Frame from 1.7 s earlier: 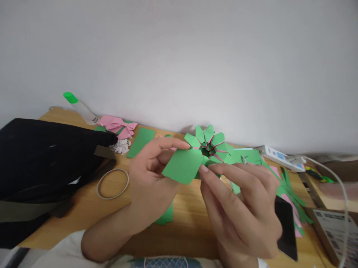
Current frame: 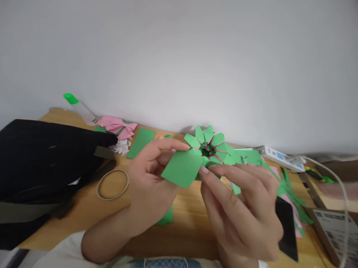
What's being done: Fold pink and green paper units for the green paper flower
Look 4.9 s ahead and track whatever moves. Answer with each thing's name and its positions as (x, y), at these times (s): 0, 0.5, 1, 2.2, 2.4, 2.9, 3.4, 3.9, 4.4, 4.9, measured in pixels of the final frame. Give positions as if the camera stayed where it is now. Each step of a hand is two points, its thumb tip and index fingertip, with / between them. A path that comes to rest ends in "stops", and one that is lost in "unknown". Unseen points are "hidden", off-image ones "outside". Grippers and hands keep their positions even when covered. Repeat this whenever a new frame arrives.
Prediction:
green paper piece: (183, 168) (184, 170) (183, 169) (190, 172) (189, 168) (184, 160) (193, 170) (117, 190) (114, 181) (167, 209)
left hand: (195, 159)/(191, 150) (196, 161)/(193, 153) (195, 160)/(193, 151) (196, 164)/(201, 154) (196, 160)/(197, 151) (193, 156)/(191, 144) (190, 166)/(205, 154) (120, 182)/(119, 177) (111, 186)/(112, 169) (160, 202)/(157, 189)
right hand: (208, 174)/(201, 170) (207, 173)/(202, 168) (209, 176)/(203, 171) (208, 169)/(205, 169) (208, 168)/(205, 170) (198, 174)/(202, 165) (208, 167)/(206, 170) (128, 144)/(130, 146) (112, 138)/(117, 139) (190, 215)/(187, 208)

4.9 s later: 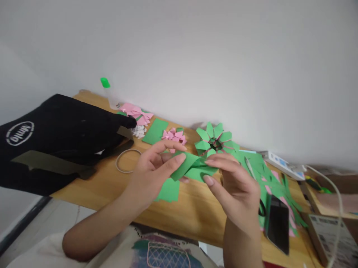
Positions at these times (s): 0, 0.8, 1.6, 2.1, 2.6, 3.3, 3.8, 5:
green paper piece: (191, 167) (204, 204) (204, 212) (207, 215) (211, 211) (209, 203) (200, 197) (213, 148)
left hand: (191, 156)/(185, 152) (204, 191)/(208, 189) (203, 240)/(234, 210) (200, 222)/(235, 213) (199, 209)/(218, 213) (205, 199)/(210, 182) (202, 192)/(211, 187) (210, 146)/(211, 150)
right hand: (206, 178)/(209, 165) (218, 212)/(225, 216) (222, 211)/(232, 215) (224, 215)/(235, 218) (224, 218)/(239, 224) (218, 203)/(227, 192) (209, 198)/(207, 195) (221, 149)/(220, 144)

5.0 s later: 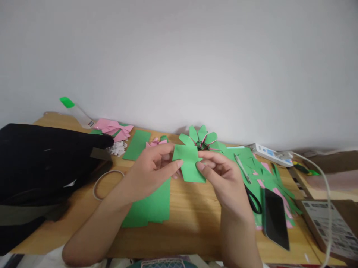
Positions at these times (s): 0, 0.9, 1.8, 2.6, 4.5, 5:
green paper piece: (189, 163) (193, 176) (192, 171) (188, 180) (191, 173) (188, 174)
left hand: (185, 161)/(186, 165) (194, 177)/(193, 169) (193, 174)/(192, 166) (190, 168)/(188, 179) (193, 185)/(196, 167) (198, 187)/(196, 168)
right hand: (198, 162)/(196, 156) (200, 165)/(198, 170) (190, 177)/(197, 178) (190, 175)/(197, 183) (196, 174)/(199, 155) (198, 180)/(196, 159)

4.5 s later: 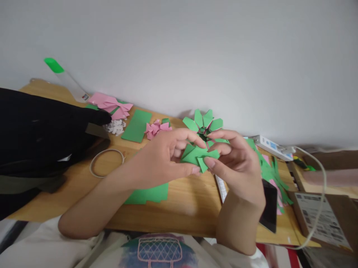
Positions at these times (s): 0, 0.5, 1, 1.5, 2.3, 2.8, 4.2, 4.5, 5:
green paper piece: (199, 156) (195, 157) (198, 162) (203, 143) (209, 152) (211, 157) (205, 158) (204, 157) (208, 167)
left hand: (200, 169)/(205, 150) (205, 171)/(205, 151) (204, 166)/(207, 157) (199, 147)/(195, 135) (204, 159)/(227, 147) (207, 162)/(217, 170) (205, 155)/(202, 159) (205, 154)/(198, 156) (207, 161)/(209, 177)
right hand: (204, 158)/(210, 137) (206, 164)/(206, 141) (207, 163)/(210, 142) (209, 147)/(210, 149) (208, 162)/(206, 159) (207, 162)/(212, 152) (210, 161)/(211, 151) (210, 163)/(215, 151) (218, 156)/(215, 165)

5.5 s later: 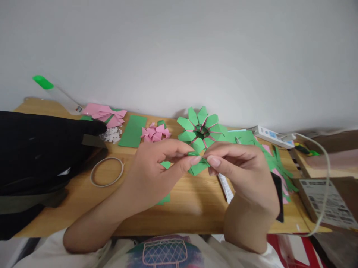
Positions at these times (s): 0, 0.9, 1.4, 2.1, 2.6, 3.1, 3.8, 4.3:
green paper piece: (198, 164) (197, 163) (200, 162) (201, 162) (202, 164) (200, 161) (204, 163) (188, 153)
left hand: (197, 156)/(197, 165) (195, 155)/(198, 166) (200, 162)/(209, 156) (199, 163)/(204, 159) (198, 163)/(202, 165) (196, 156)/(197, 163) (198, 158)/(204, 165) (192, 159)/(191, 159)
right hand: (205, 157)/(206, 164) (203, 158)/(206, 168) (208, 158)/(209, 166) (209, 164)/(212, 174) (208, 166)/(210, 176) (205, 162)/(204, 169) (210, 164)/(201, 165) (194, 155)/(194, 161)

